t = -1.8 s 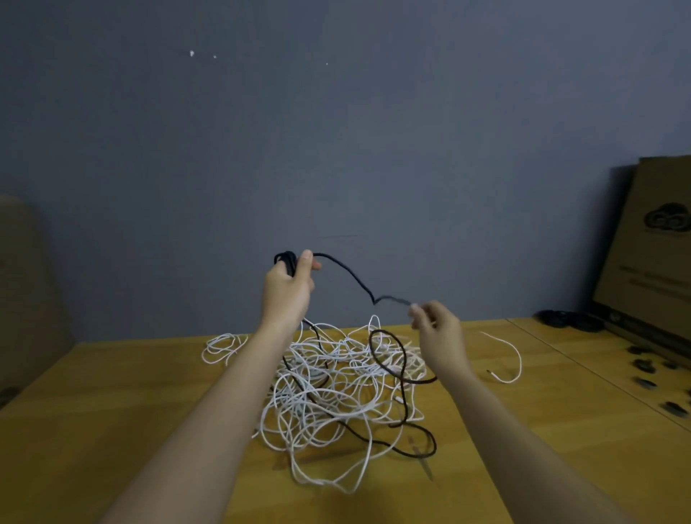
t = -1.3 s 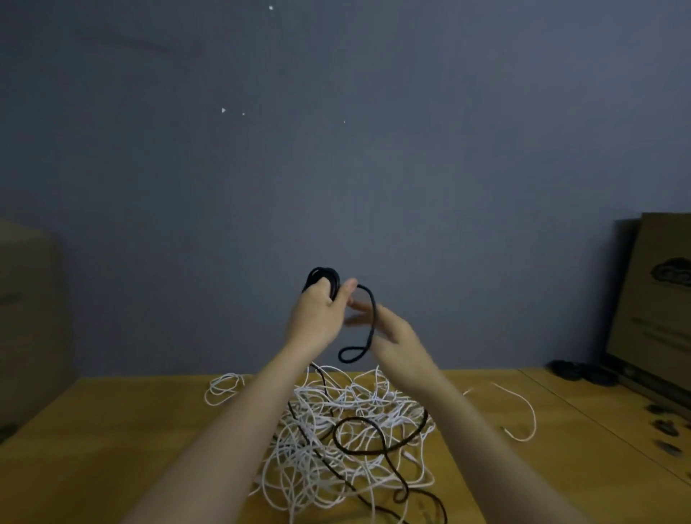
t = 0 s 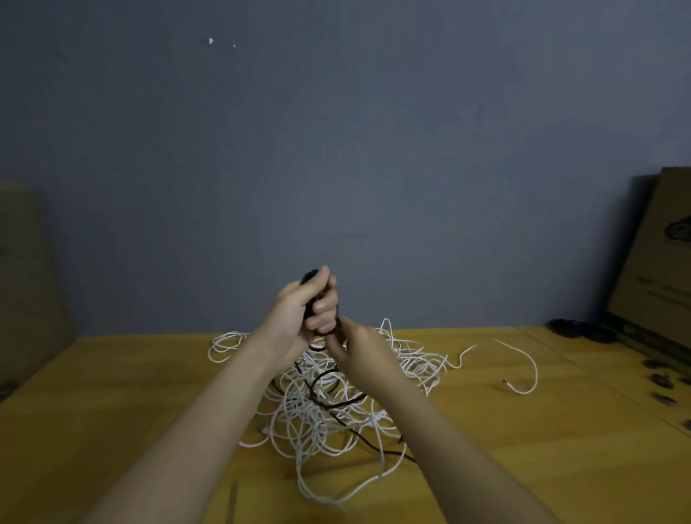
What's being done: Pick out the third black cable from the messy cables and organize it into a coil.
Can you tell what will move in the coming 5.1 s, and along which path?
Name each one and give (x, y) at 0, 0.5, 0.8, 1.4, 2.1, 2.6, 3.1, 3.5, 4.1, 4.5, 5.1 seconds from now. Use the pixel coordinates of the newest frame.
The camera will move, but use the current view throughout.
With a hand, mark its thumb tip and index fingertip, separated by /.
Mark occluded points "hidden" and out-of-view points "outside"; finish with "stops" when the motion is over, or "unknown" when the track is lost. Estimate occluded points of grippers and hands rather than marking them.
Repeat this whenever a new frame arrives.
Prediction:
black cable: (315, 297) (308, 281) (335, 284) (350, 316) (359, 323) (294, 207) (363, 284) (301, 280) (334, 316) (344, 256) (355, 259)
left hand: (329, 269)/(334, 284) (321, 265)/(327, 278) (363, 296)/(355, 298) (393, 349)/(357, 343) (393, 329)/(360, 351) (334, 187)/(322, 230) (370, 243)/(355, 281) (331, 284)/(325, 292) (372, 362)/(338, 345) (388, 275)/(350, 285) (387, 259)/(360, 281)
right hand: (326, 329)/(334, 337) (323, 361)/(336, 367) (342, 371)/(362, 366) (409, 354)/(402, 343) (417, 352)/(407, 325) (427, 252)/(423, 277) (380, 285)/(377, 273) (349, 415)/(337, 416) (422, 368)/(399, 350) (434, 325)/(432, 329) (463, 257)/(454, 269)

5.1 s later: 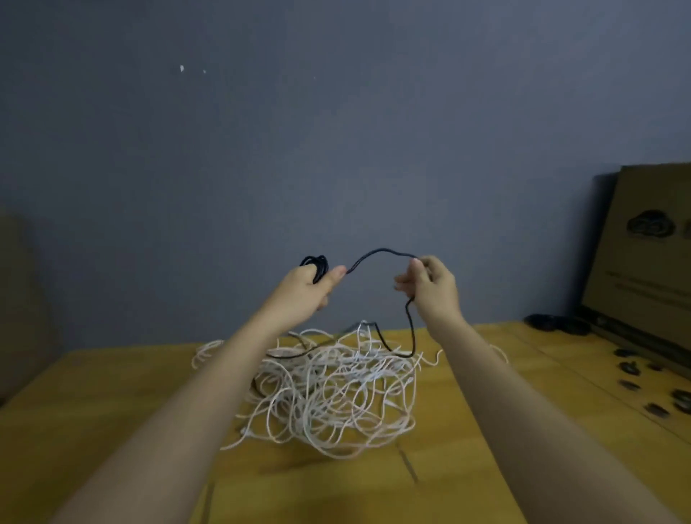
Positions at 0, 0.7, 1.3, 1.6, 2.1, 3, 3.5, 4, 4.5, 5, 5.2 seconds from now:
black cable: (314, 267) (297, 342) (307, 327) (303, 314) (304, 202) (312, 271) (314, 289) (324, 296) (282, 273) (269, 280) (275, 293)
left hand: (342, 265)/(318, 287) (311, 334)/(312, 355) (338, 346)/(309, 354) (334, 330)/(299, 340) (339, 200)/(312, 230) (344, 278)/(328, 292) (327, 274)/(302, 297) (314, 261)/(301, 291) (291, 253)/(287, 275) (294, 291)/(280, 298) (297, 305)/(284, 309)
right hand: (416, 261)/(408, 272) (317, 405)/(307, 377) (343, 364)/(348, 360) (361, 360)/(364, 376) (403, 212)/(399, 217) (370, 232)/(363, 219) (336, 282)/(338, 273) (331, 282)/(329, 302) (313, 330)/(305, 311) (285, 325)/(290, 327) (293, 324)/(302, 330)

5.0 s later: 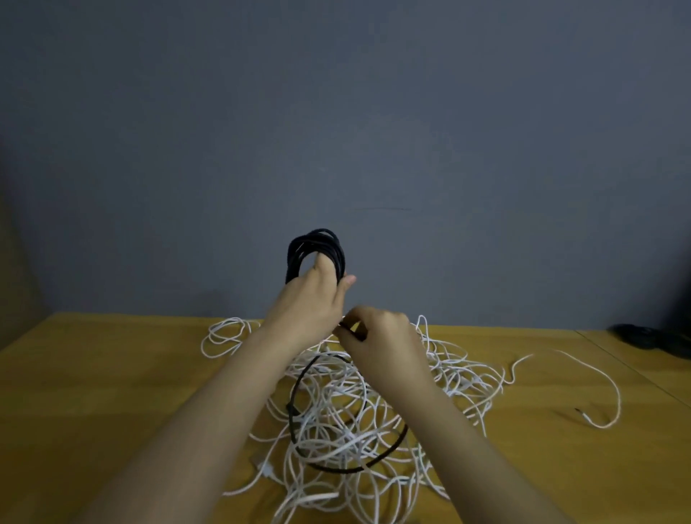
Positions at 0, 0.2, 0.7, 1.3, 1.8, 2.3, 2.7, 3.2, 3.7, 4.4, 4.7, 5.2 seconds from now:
black cable: (316, 251) (320, 269) (297, 274) (296, 232) (431, 180) (453, 236) (354, 267) (358, 362) (382, 281) (416, 259) (424, 354) (417, 345)
left hand: (352, 270)/(330, 278) (351, 289)/(331, 292) (328, 290)/(310, 292) (357, 274)/(313, 265) (503, 164)/(426, 241) (476, 112)/(472, 242) (411, 291)/(377, 303) (388, 407)/(352, 395) (417, 298)/(385, 315) (480, 286)/(451, 310) (511, 377)/(415, 390) (447, 311)/(424, 359)
right hand: (336, 320)/(341, 321) (343, 317)/(354, 325) (356, 335)/(371, 353) (417, 270)/(420, 287) (522, 126)/(500, 127) (433, 289)/(422, 330) (378, 405)/(362, 397) (412, 395)/(427, 396) (459, 331)/(452, 359) (507, 280)/(483, 306) (506, 282)/(484, 290) (424, 392)/(406, 400)

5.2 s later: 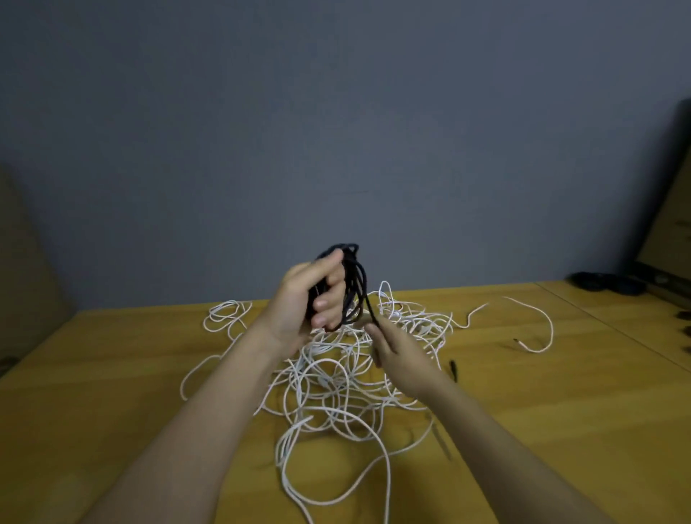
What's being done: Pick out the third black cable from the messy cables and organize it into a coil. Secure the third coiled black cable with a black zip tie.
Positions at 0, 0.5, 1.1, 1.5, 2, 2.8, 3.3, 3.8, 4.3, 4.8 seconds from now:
black cable: (343, 283) (335, 281) (355, 311) (373, 330) (358, 340) (349, 498) outside (344, 515) (381, 272) (408, 205)
left hand: (347, 252)/(334, 283) (367, 305)/(352, 308) (390, 335)/(353, 339) (377, 296)/(350, 364) (327, 279)/(325, 356) (287, 436)/(342, 504) (265, 514)/outside (301, 456)/(325, 471) (362, 243)/(373, 253) (398, 183)/(404, 195)
right hand: (363, 322)/(349, 328) (357, 350)/(356, 345) (414, 318)/(412, 315) (418, 291)/(408, 294) (379, 342)/(365, 363) (388, 469)/(371, 447) outside (391, 476)/(360, 466) (402, 252)/(385, 261) (428, 190)/(412, 199)

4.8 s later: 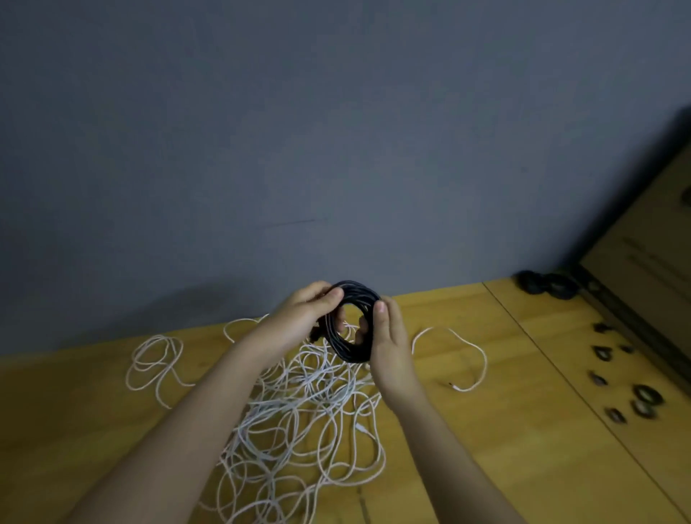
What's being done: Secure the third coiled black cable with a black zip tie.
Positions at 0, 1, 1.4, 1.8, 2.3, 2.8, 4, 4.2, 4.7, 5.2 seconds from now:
black cable: (351, 321) (574, 366) (629, 386) (681, 409) (681, 399) (682, 395) (597, 396) (584, 396) (560, 393) (556, 388)
black cable tie strap: (615, 415) (615, 415) (615, 415) (615, 415) (617, 418) (625, 382) (558, 362) (549, 368) (535, 370) (540, 367)
left hand: (342, 287)/(347, 305) (562, 319)/(567, 354) (618, 339)/(624, 372) (647, 363)/(632, 383) (612, 408)/(607, 408) (621, 375)/(617, 371) (539, 349)/(548, 351) (533, 355)/(542, 359) (527, 358)/(527, 363) (534, 372)/(542, 359)
right hand: (377, 301)/(358, 306) (606, 335)/(559, 352) (644, 359)/(620, 365) (687, 382)/(673, 388) (674, 375)/(663, 384) (659, 368)/(645, 376) (577, 367)/(571, 380) (566, 366)/(558, 381) (546, 361)/(543, 380) (548, 359)/(533, 357)

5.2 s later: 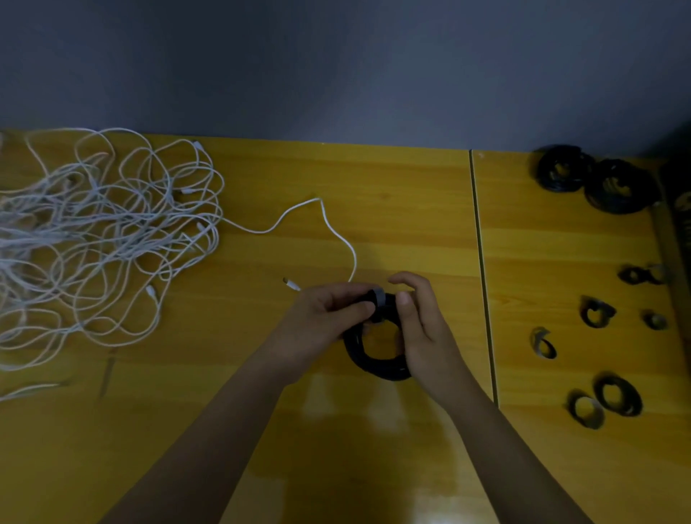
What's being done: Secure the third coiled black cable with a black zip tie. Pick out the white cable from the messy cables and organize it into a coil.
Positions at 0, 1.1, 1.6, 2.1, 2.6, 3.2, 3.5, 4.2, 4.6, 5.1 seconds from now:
black cable: (380, 336) (376, 333) (389, 320) (435, 244) (442, 277) (442, 299) (460, 311) (595, 226) (530, 190) (512, 182)
black cable tie strap: (379, 299) (375, 299) (389, 282) (469, 120) (496, 173) (505, 212) (529, 226) (630, 184) (541, 159) hidden
left hand: (369, 302)/(384, 288) (367, 296)/(384, 278) (384, 278)/(394, 263) (433, 152)/(465, 119) (449, 177)/(481, 144) (448, 196)/(505, 178) (479, 202)/(523, 177) (619, 191)/(612, 171) (532, 167)/(528, 159) (511, 155)/(492, 147)
right hand: (398, 292)/(382, 281) (387, 316)/(377, 314) (404, 293)/(395, 284) (474, 183)/(444, 164) (509, 177)/(485, 182) (495, 177)/(470, 188) (486, 192)/(499, 182) (613, 172)/(601, 179) (569, 174)/(560, 163) (574, 192)/(570, 181)

